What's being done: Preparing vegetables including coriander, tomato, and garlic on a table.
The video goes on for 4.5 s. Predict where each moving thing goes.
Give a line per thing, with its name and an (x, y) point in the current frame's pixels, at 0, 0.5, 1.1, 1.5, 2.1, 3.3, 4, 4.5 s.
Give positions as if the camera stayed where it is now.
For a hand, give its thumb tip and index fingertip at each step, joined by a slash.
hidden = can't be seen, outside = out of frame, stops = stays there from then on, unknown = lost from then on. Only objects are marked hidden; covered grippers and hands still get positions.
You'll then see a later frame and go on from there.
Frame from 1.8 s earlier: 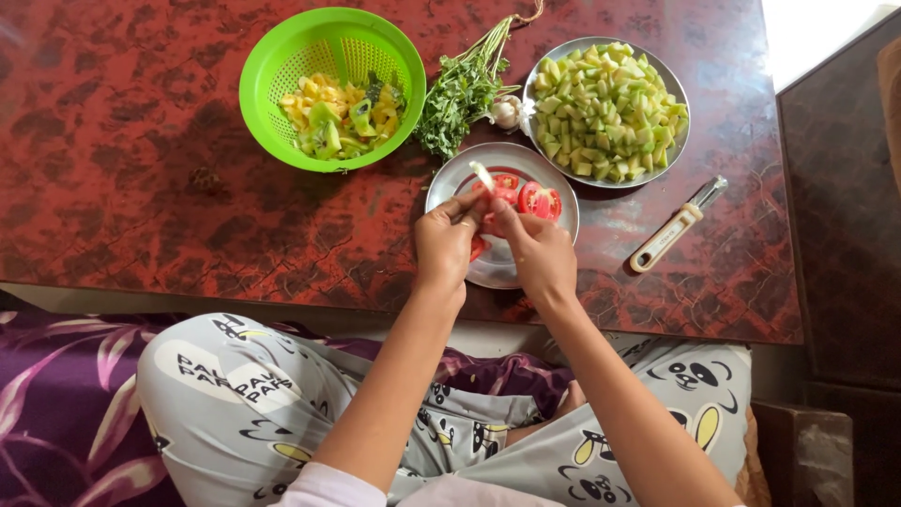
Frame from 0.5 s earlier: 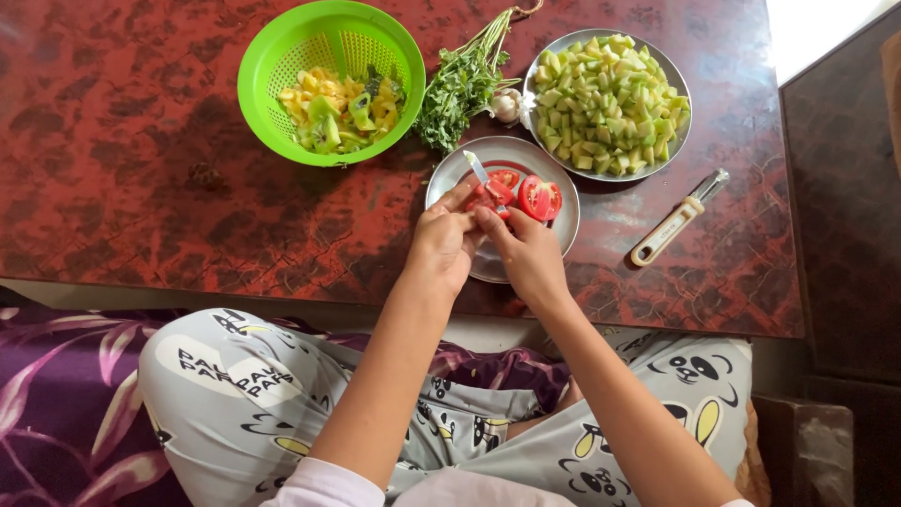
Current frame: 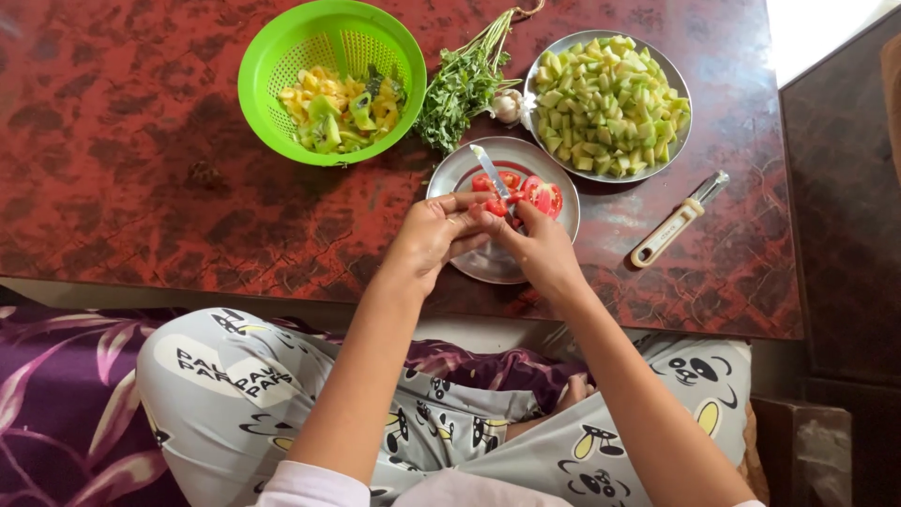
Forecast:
tomato wedge: (497, 180) (497, 180) (497, 180) (497, 180) (491, 184) (469, 190) (468, 201) (469, 184)
left hand: (476, 212)/(489, 200) (477, 204)/(486, 199) (481, 206)/(482, 198) (481, 211)/(486, 201) (480, 201)/(477, 183) (469, 189)/(482, 184) (468, 201)/(483, 201) (459, 181)/(463, 168)
right hand: (485, 215)/(507, 227) (491, 212)/(511, 235) (513, 198)/(517, 248) (494, 207)/(511, 231) (526, 194)/(524, 251) (494, 200)/(494, 232) (485, 202)/(509, 231) (510, 190)/(519, 242)

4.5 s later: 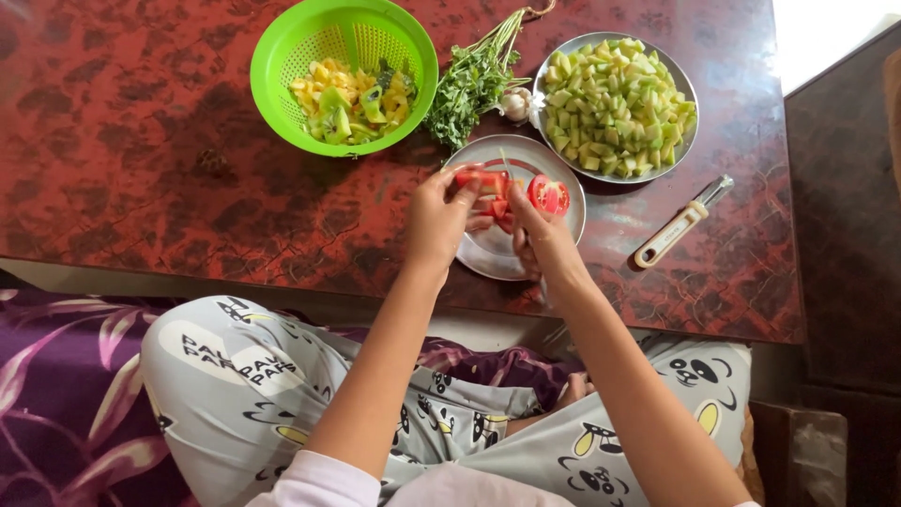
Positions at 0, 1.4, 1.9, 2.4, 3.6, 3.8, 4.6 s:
small steel knife: (515, 194) (491, 179) (502, 181) (502, 182) (501, 186) (507, 175) (505, 176)
tomato wedge: (481, 182) (486, 201) (484, 193) (487, 193) (483, 181) (499, 187) (492, 201)
left hand: (469, 179)/(473, 167) (477, 191)/(497, 193) (486, 197)/(497, 194) (478, 185)/(486, 174) (488, 190)/(493, 184) (485, 190)/(490, 180) (474, 195)/(483, 191)
right hand: (520, 189)/(527, 242) (490, 206)/(500, 228) (489, 195)/(508, 220) (510, 193)/(505, 232) (512, 190)/(521, 242) (511, 193)/(503, 225) (496, 211)/(530, 231)

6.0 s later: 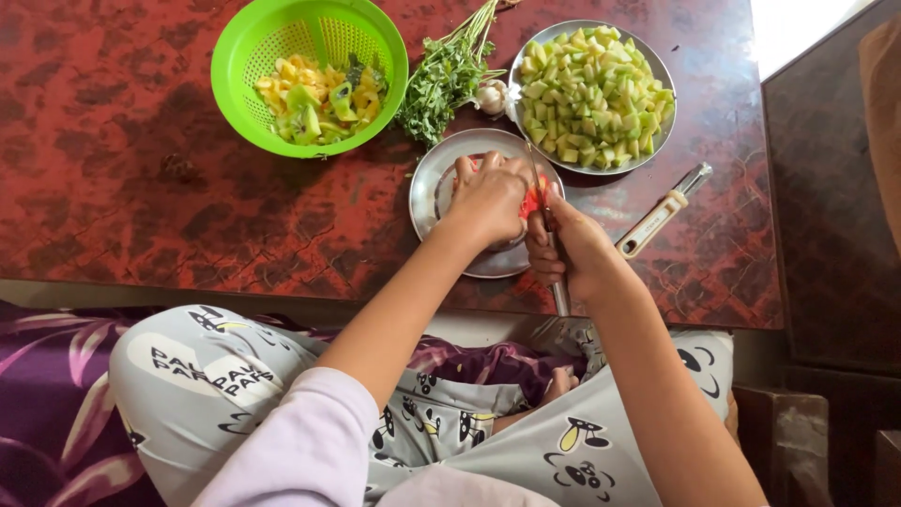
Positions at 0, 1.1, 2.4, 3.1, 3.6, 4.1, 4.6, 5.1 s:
small steel knife: (545, 211) (489, 181) (503, 180) (458, 191) (462, 179) (506, 163) (501, 166) (477, 166)
tomato half: (531, 199) (483, 197) (487, 210) (478, 184) (481, 165) (492, 195) (494, 202) (485, 187)
left hand: (509, 218)/(521, 190) (504, 220)/(501, 183) (502, 236)/(492, 189) (498, 198)/(476, 179) (494, 170)/(465, 159) (514, 227)/(498, 175) (511, 236)/(500, 183) (501, 215)/(492, 170)
right hand: (550, 188)/(549, 239) (486, 221)/(504, 211) (487, 238)/(516, 198) (482, 227)/(490, 212) (472, 216)/(501, 218) (485, 226)/(516, 177) (481, 228)/(510, 181) (479, 212)/(503, 194)

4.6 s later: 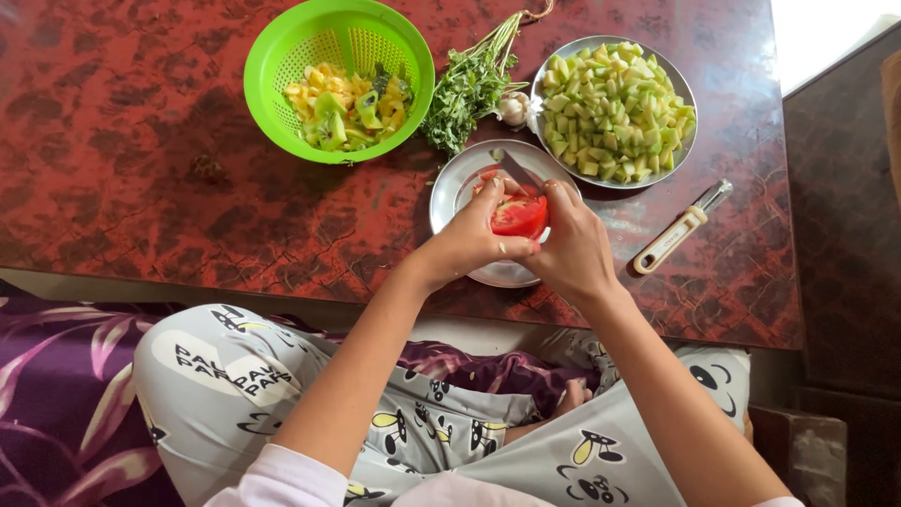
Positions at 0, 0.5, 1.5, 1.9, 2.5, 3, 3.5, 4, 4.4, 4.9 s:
small steel knife: (528, 180) (504, 179) (537, 205) (540, 204) (524, 226) (513, 241) (515, 254) (507, 224) (526, 182) (522, 215)
tomato half: (520, 215) (512, 200) (510, 188) (510, 202) (435, 192) (427, 186) (436, 184) (446, 185) (479, 202) (498, 211)
left hand: (535, 250)/(525, 197) (527, 228)/(518, 183) (505, 201)/(494, 160) (516, 214)/(520, 172) (447, 206)/(438, 177) (436, 198)/(426, 169) (442, 196)/(431, 168) (449, 198)/(441, 171) (474, 219)/(472, 169) (494, 230)/(487, 187)
right hand: (506, 240)/(536, 195) (504, 224)/(528, 208) (521, 216)/(521, 221) (533, 227)/(517, 198) (542, 244)/(524, 212) (510, 249)/(496, 225) (525, 267)/(514, 242) (499, 241)/(508, 213) (507, 215)/(534, 205) (531, 250)/(527, 210)

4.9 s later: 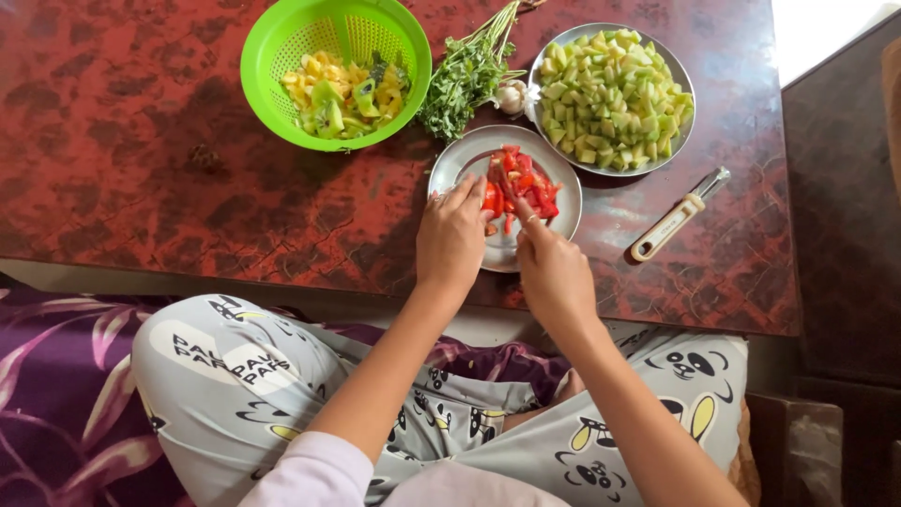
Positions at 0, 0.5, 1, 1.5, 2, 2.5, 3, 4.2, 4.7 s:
small steel knife: (514, 201) (503, 199) (506, 216) (502, 200) (499, 191) (499, 191) (500, 199) (507, 229) (495, 191)
left hand: (486, 217)/(478, 174) (486, 211)/(485, 179) (485, 208)/(481, 182) (483, 209)/(483, 177) (480, 197)/(481, 167) (477, 200)/(479, 169) (481, 200)/(480, 175) (477, 198)/(472, 168) (478, 205)/(480, 176)
right hand: (523, 237)/(519, 196) (514, 239)/(507, 202) (522, 259)/(512, 220) (516, 243)/(507, 204) (511, 232)/(504, 192) (509, 231)/(504, 195) (507, 238)/(505, 202) (524, 276)/(514, 235) (505, 238)/(501, 193)

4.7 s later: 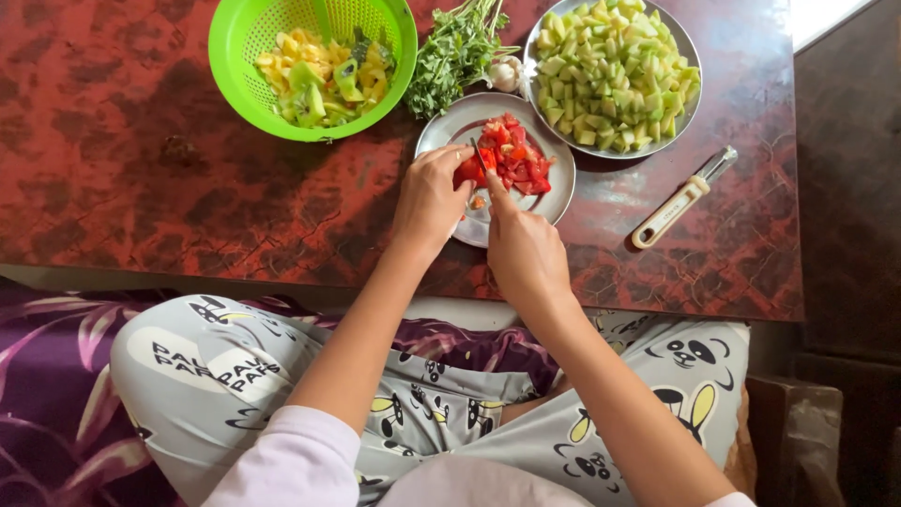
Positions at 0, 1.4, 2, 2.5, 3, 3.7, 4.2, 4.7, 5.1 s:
small steel knife: (486, 168) (478, 163) (485, 196) (475, 163) (475, 156) (500, 205) (484, 167) (481, 163) (477, 150)
left hand: (469, 183)/(470, 152) (460, 173)/(459, 143) stops
right hand: (497, 217)/(492, 169) (491, 211)/(486, 165) (505, 250)/(499, 200) (485, 211)/(483, 165) (487, 197)/(480, 160) (515, 257)/(510, 213) (497, 221)/(493, 172) (495, 220)/(491, 168) (489, 200)/(484, 156)

